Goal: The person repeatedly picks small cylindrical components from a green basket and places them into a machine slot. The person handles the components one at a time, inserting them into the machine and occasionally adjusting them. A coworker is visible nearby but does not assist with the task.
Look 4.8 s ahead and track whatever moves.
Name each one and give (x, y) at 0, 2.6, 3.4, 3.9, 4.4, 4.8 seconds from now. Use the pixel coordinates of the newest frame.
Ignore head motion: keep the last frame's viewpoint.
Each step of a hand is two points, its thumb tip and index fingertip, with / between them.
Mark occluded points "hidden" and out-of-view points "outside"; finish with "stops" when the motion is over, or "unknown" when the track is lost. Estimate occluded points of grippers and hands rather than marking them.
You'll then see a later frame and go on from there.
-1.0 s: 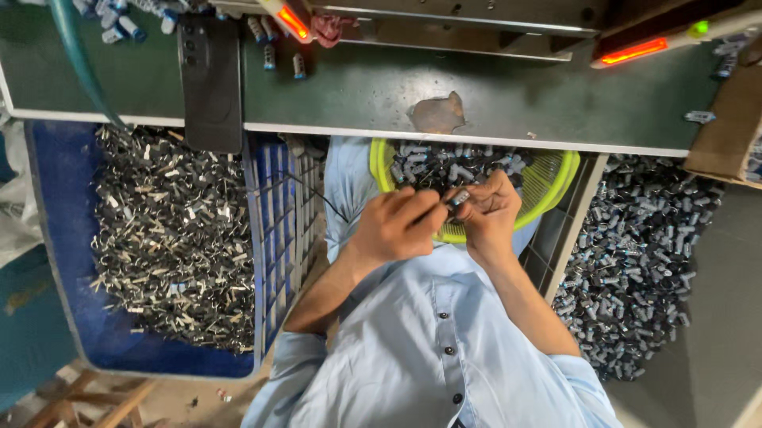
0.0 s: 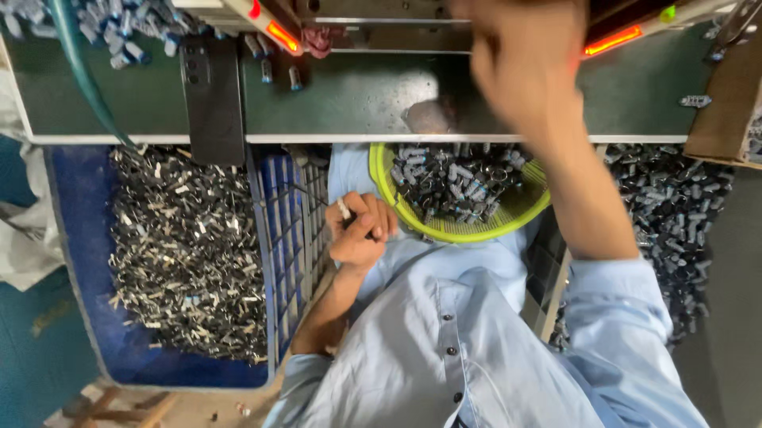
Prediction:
small grey cylindrical component: hidden hidden hidden (431, 160) (462, 1) outside
left hand: (363, 219)/(363, 227) (403, 201)/(424, 192) (365, 161)/(356, 154) (393, 199)/(403, 190) (402, 197)/(413, 207) (390, 184)/(400, 192)
right hand: (488, 25)/(484, 14) (384, 58)/(370, 13) (393, 181)/(392, 173) (422, 171)/(435, 159) (487, 13)/outside (470, 17)/(450, 3)

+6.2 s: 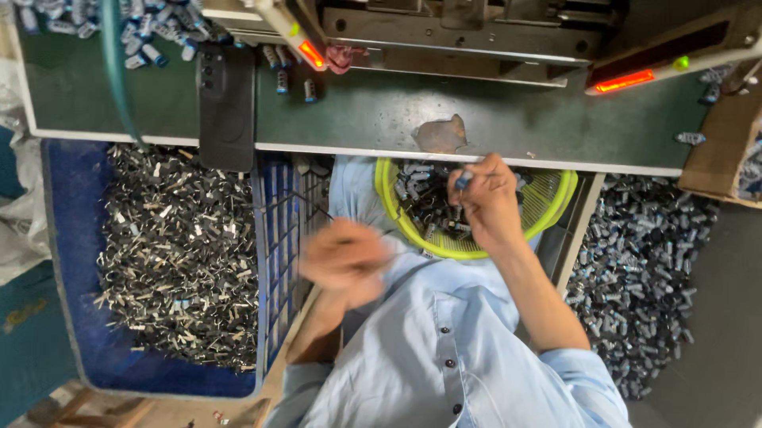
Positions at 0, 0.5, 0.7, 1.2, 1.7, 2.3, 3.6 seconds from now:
small grey cylindrical component: hidden hidden hidden hidden (473, 216) (469, 211) outside
left hand: (372, 254)/(367, 238) (429, 231)/(427, 219) (433, 221)/(432, 204) (451, 212)/(449, 197) (456, 220)/(455, 205) (445, 221)/(454, 213) (408, 206)/(408, 203)

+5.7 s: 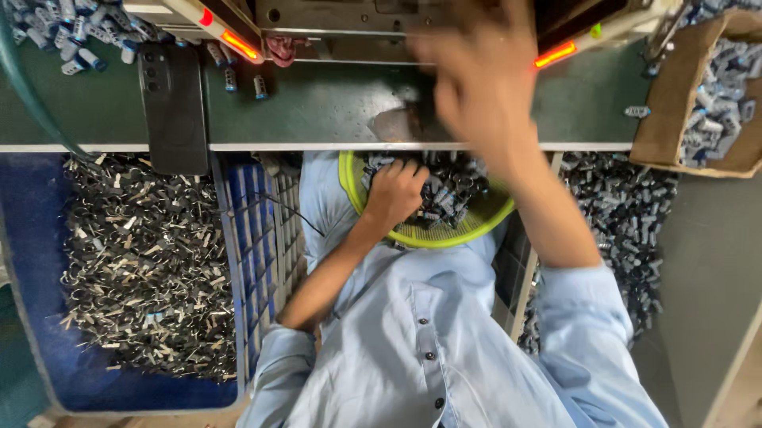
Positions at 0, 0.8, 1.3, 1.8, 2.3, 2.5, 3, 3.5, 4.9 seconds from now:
small grey cylindrical component: hidden (434, 200) (413, 21) hidden hidden hidden hidden hidden hidden
small grey cylindrical component: hidden hidden hidden hidden (421, 217) (439, 200) (439, 158) outside hidden
black clip with metal strip: hidden hidden hidden hidden (399, 221) (431, 219) (378, 215) (375, 211) hidden
left hand: (421, 180)/(427, 169) (410, 222)/(407, 217) (417, 169)/(432, 150) (400, 187)/(417, 173) (416, 218)/(410, 207) (409, 216)/(424, 207) (370, 217)/(379, 204) (370, 213)/(384, 203) (340, 228)/(375, 225)
right hand: (443, 72)/(426, 58) (438, 199)/(455, 188) (431, 39)/(446, 29) unknown

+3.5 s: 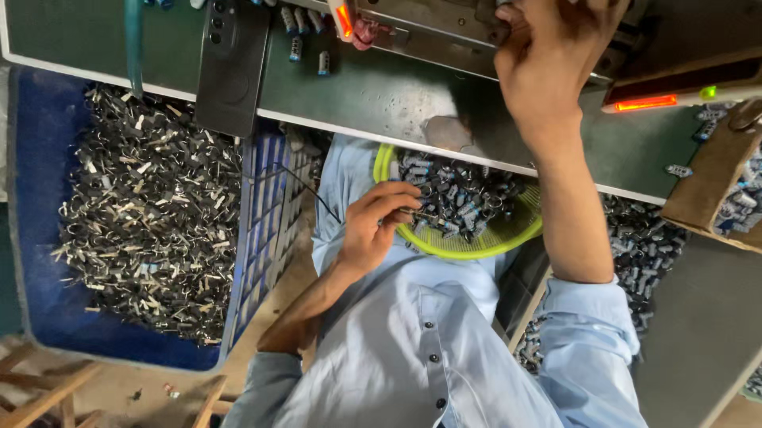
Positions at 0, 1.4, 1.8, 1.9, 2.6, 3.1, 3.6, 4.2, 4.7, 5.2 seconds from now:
small grey cylindrical component with blue end: hidden hidden hidden hidden hidden hidden (461, 208) (480, 200) (477, 208) hidden
left hand: (399, 213)/(416, 206) (370, 221)/(401, 225) (411, 213)/(411, 208) (420, 211)/(419, 206) (443, 201)/(444, 196) (454, 218)/(450, 207) (428, 222)/(448, 217) (423, 217)/(426, 211) (430, 221)/(425, 212) (424, 216)/(422, 213)
right hand: (528, 32)/outside (535, 58)/(548, 46) (536, 98)/(521, 70) (505, 144)/(499, 133) (466, 222)/(483, 195) (462, 221)/(463, 207) (460, 205)/(474, 202) (469, 211)/(492, 191) (479, 205)/(493, 206) (637, 208)/(642, 216)

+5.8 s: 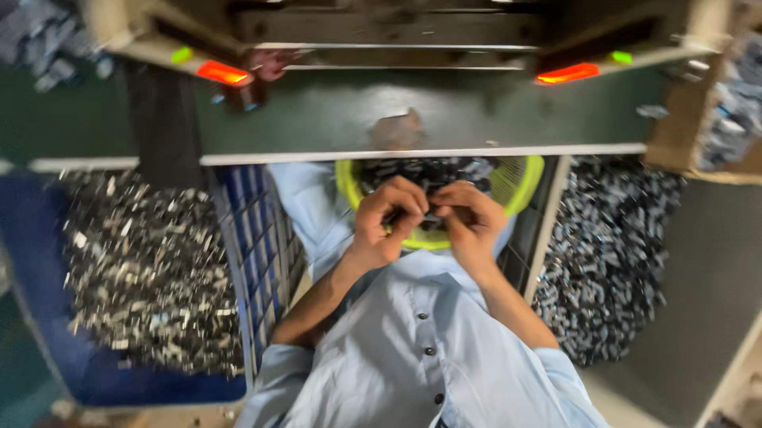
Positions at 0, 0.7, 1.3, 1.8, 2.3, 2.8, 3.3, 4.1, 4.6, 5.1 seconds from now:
small grey cylindrical component: (431, 213) (436, 194) hidden hidden hidden hidden hidden hidden hidden hidden
small grey cylindrical component: hidden hidden hidden hidden hidden (384, 213) (417, 202) hidden hidden hidden
left hand: (419, 213)/(414, 211) (405, 215)/(417, 207) (406, 194)/(398, 183) (398, 194)/(389, 195) (392, 215)/(388, 216) (385, 207)/(370, 209) (400, 207)/(398, 201) (378, 206)/(376, 200) (391, 231)/(364, 220) (395, 230)/(386, 210)
right hand: (432, 207)/(438, 197) (436, 198)/(453, 184) unknown

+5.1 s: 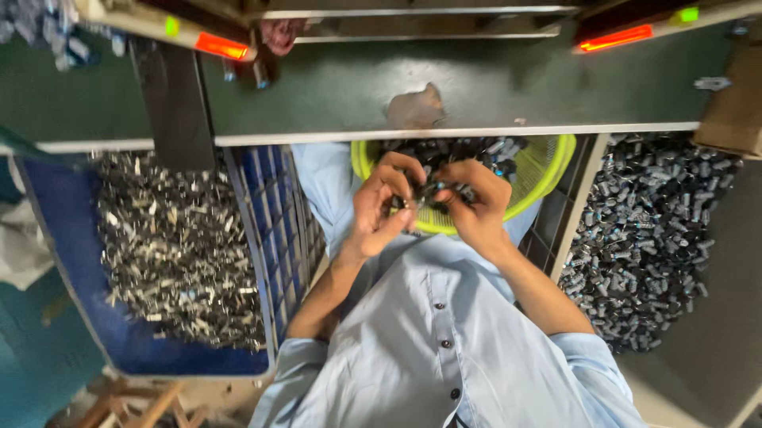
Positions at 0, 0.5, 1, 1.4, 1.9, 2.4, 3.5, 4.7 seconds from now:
small grey cylindrical component: (441, 195) (440, 172) outside outside outside hidden hidden hidden
left hand: (413, 213)/(404, 192) (415, 189)/(422, 181) (394, 191)/(398, 205) (408, 198)/(407, 211) (430, 191)/(417, 180) (425, 189)/(422, 184) (406, 218)/(402, 207) (438, 184)/(430, 164)
right hand: (437, 191)/(445, 178) (439, 175)/(460, 160) outside (444, 48)/(422, 16) (462, 181)/(453, 171) (456, 164)/(472, 165) (429, 183)/(435, 168) unknown

